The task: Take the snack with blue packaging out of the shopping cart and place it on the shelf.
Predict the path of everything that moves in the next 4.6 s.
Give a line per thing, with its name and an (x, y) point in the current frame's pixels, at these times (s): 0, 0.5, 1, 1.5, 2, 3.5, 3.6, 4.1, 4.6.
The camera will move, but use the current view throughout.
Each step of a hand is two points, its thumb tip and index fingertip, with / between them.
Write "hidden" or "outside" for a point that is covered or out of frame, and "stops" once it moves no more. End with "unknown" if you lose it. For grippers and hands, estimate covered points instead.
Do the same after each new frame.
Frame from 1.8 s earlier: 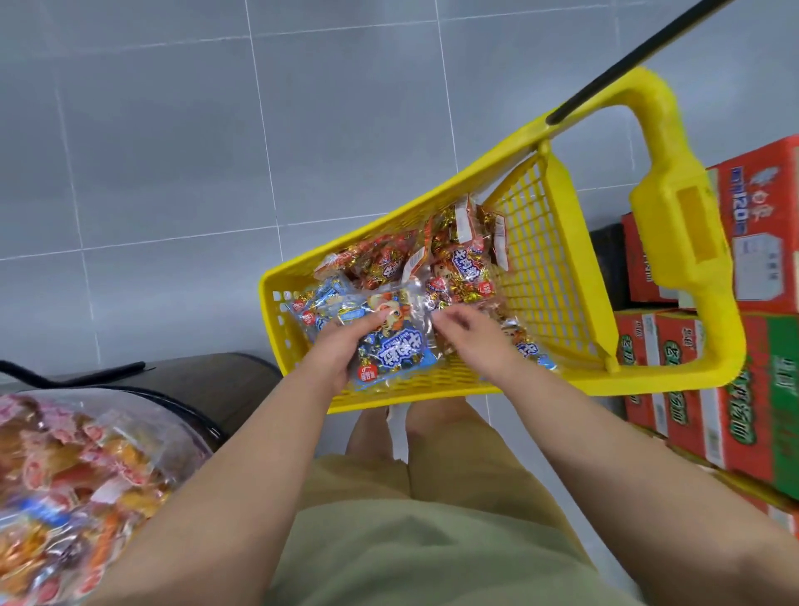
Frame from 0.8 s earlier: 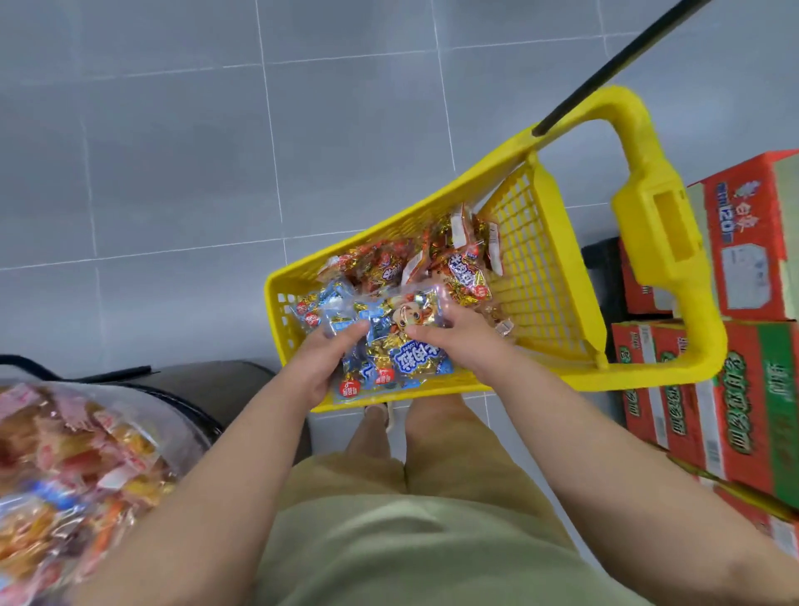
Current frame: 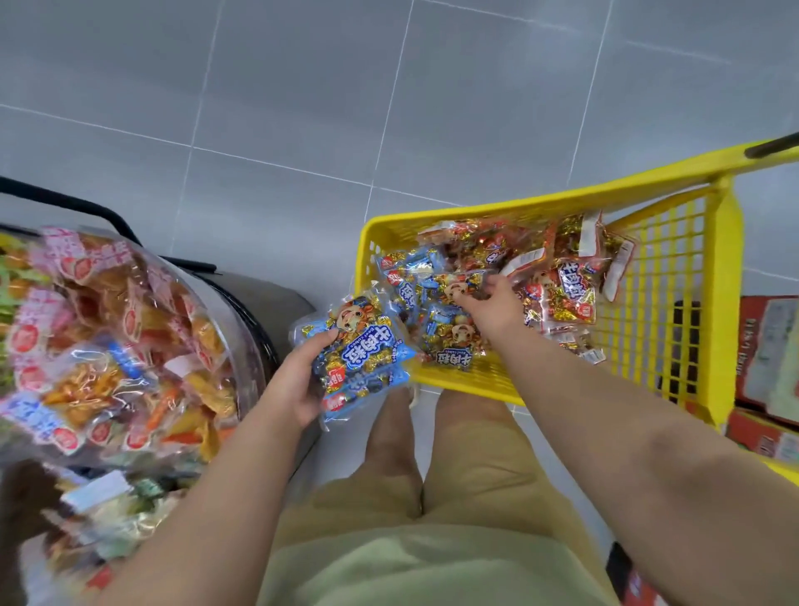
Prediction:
blue snack packet: (358, 345) (287, 424) outside outside hidden outside outside outside outside
blue snack packet: (452, 287) (460, 293) (245, 416) outside outside outside outside outside outside
left hand: (342, 335)/(357, 336) (304, 359)/(322, 354) outside/(161, 557) outside outside outside outside outside outside
right hand: (453, 289)/(479, 282) (472, 277)/(483, 286) (271, 410)/(263, 418) outside outside outside outside outside outside

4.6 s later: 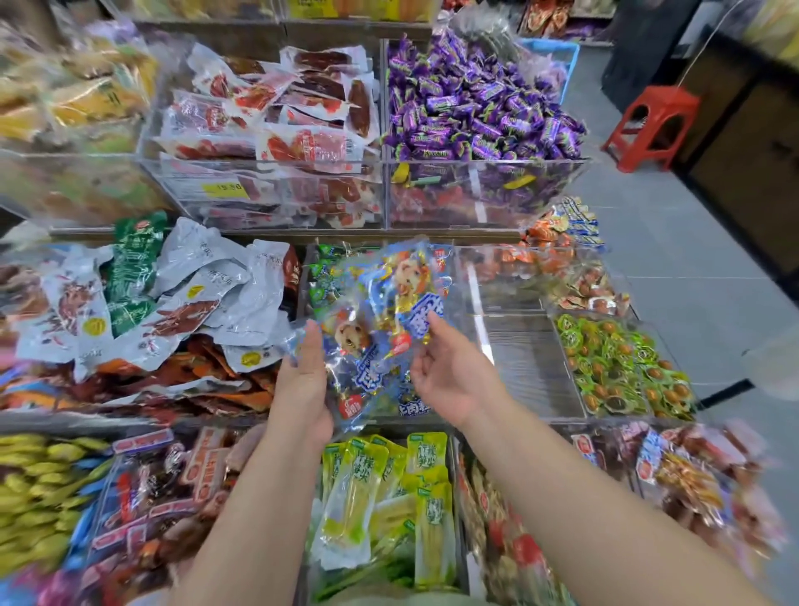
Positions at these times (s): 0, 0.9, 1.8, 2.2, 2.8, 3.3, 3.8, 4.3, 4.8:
blue snack packet: hidden hidden hidden (328, 334) (299, 343) (292, 353) (334, 338) (402, 300) (413, 337)
blue snack packet: (350, 359) (303, 366) (322, 357) (374, 338) (413, 328) (402, 329) (412, 323) stops
left hand: (314, 314)/(324, 330) (287, 336)/(271, 333) (305, 324)/(291, 329) (341, 313)/(327, 326) (268, 332)/(262, 336) (262, 338)/(267, 340) (295, 328)/(313, 318) (390, 330)/(383, 315) (411, 377)/(372, 304)
right hand: (420, 317)/(421, 319) (404, 329)/(393, 293) (390, 332)/(385, 275) (362, 358)/(388, 370) (426, 321)/(414, 302) (404, 367)/(410, 298) (390, 357)/(398, 292) (420, 316)/(427, 307) (435, 328)/(411, 307)

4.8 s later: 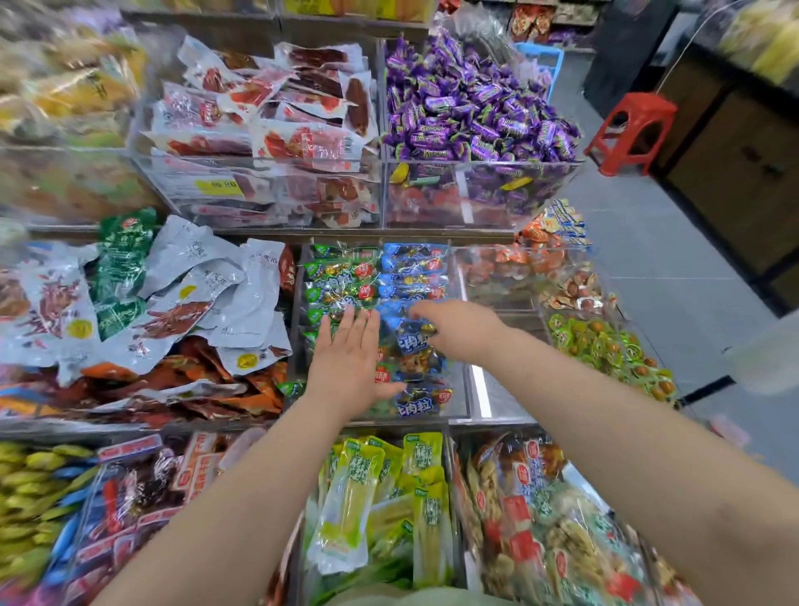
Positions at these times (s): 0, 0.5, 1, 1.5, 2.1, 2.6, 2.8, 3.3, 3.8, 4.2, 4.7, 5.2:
left hand: (411, 378)/(370, 305) (386, 394)/(364, 314) (353, 405)/(354, 397) (361, 411)/(345, 350) (399, 393)/(370, 307) (395, 393)/(361, 308) (401, 384)/(364, 306) (482, 425)/(495, 445) outside outside outside outside
right hand: (433, 328)/(410, 308) (416, 365)/(420, 304) (404, 369)/(403, 301) (385, 389)/(386, 388) (401, 370)/(402, 304) (393, 379)/(381, 317) (388, 368)/(379, 314) (539, 457)/(530, 452) outside outside outside outside

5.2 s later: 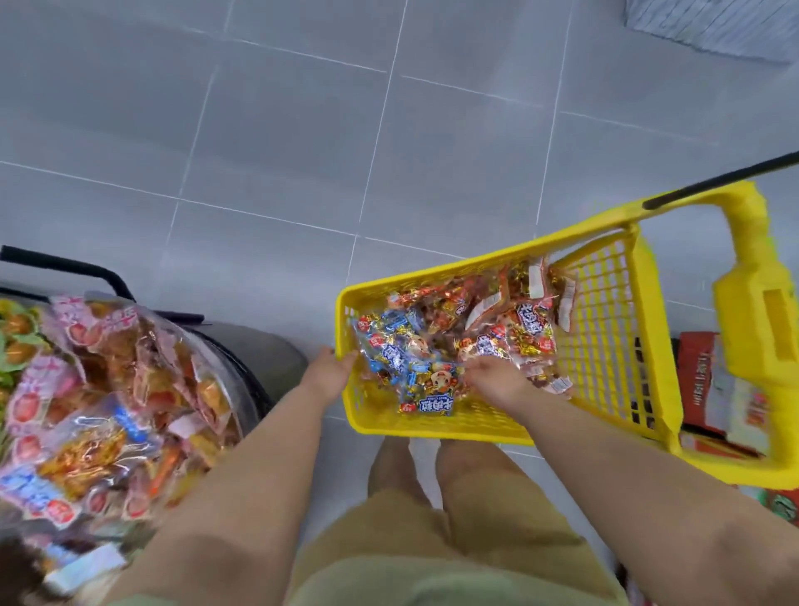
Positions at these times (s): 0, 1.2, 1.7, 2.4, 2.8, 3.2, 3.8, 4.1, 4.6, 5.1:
blue snack packet: (428, 387) (376, 342) (324, 349) (331, 361) (330, 370) hidden hidden hidden hidden hidden
blue snack packet: (392, 350) hidden (394, 338) (395, 344) (382, 351) (332, 367) (328, 374) (323, 379) (245, 503) outside
blue snack packet: hidden hidden hidden hidden hidden (384, 335) (395, 347) (416, 359) (384, 378) outside
left hand: (354, 350)/(337, 356) (361, 344)/(364, 339) (324, 343)/(317, 361) (334, 360)/(324, 347) (335, 347)/(340, 344) (328, 348)/(323, 345) (325, 356)/(319, 354) (318, 360)/(319, 357) (216, 501)/(216, 473) outside
right hand: (469, 374)/(465, 380) (388, 347)/(385, 335) (393, 353)/(421, 317) (399, 369)/(431, 318) (367, 367)/(395, 339) (380, 337)/(395, 324) (380, 344)/(418, 335) (407, 365)/(437, 343) (388, 390)/(397, 369) outside

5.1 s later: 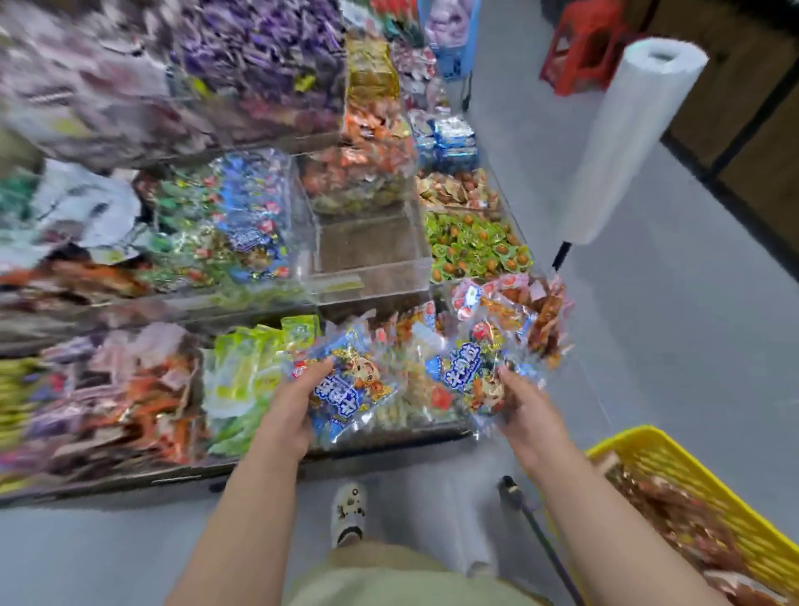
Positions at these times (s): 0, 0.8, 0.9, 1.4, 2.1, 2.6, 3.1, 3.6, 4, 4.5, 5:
blue snack packet: hidden hidden hidden hidden hidden (164, 228) (185, 237) (152, 217) (164, 215) (172, 195) (236, 179)
blue snack packet: (346, 385) (124, 252) (127, 247) (145, 235) (171, 238) (226, 221) (211, 228) (252, 237) (242, 236) (243, 243) (243, 243)
blue snack packet: (474, 369) (240, 230) (254, 232) (261, 236) (243, 226) hidden hidden hidden hidden hidden hidden
left hand: (340, 365)/(344, 365) (116, 236)/(132, 236) (121, 234)/(134, 233) (143, 222)/(155, 224) (173, 221)/(172, 230) (155, 187)/(186, 201) (196, 220)/(196, 207) (152, 202)/(150, 207) (154, 205)/(158, 198) (181, 193)/(168, 176) (226, 161)/(226, 137)
right hand: (497, 373)/(495, 369) (253, 242)/(267, 239) (261, 248)/(289, 235) (256, 270)/(242, 225) (238, 216)/(242, 203) (238, 219)/(255, 214) (211, 256)/(209, 189) (244, 276)/(248, 248) (235, 272)/(241, 233) (237, 270)/(247, 234) (235, 178)/(238, 142)

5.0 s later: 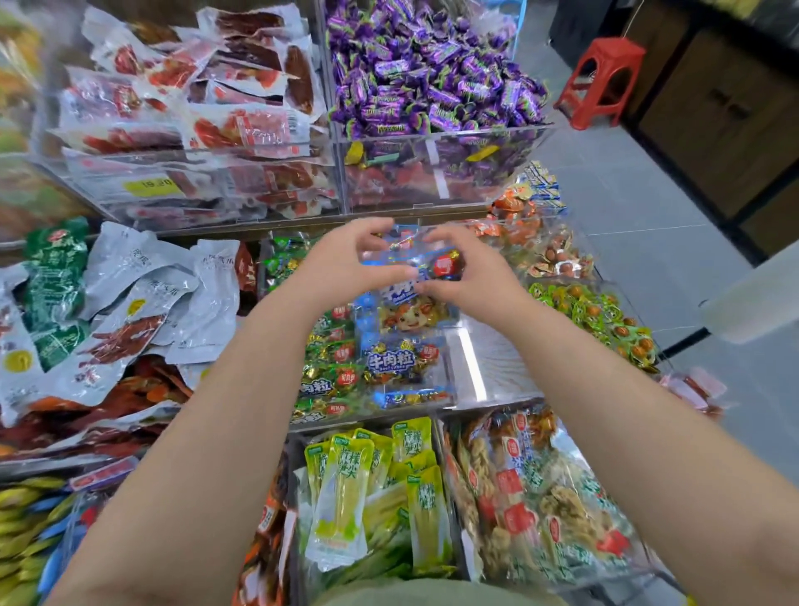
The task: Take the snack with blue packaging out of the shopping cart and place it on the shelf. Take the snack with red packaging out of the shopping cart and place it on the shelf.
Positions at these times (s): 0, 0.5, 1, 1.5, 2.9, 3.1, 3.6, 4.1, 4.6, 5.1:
blue snack packet: (415, 290) (432, 230) (383, 228) (385, 277) hidden hidden hidden hidden hidden hidden
left hand: (418, 273)/(399, 229) (435, 353)/(392, 295) (423, 353)/(392, 295) (421, 349)/(377, 283) outside outside outside outside (798, 579)/(784, 576) (761, 577)/(736, 581)
right hand: (411, 286)/(418, 238) (446, 217)/(459, 198) (402, 213)/(416, 198) (398, 283)/(385, 275) outside outside outside outside outside outside

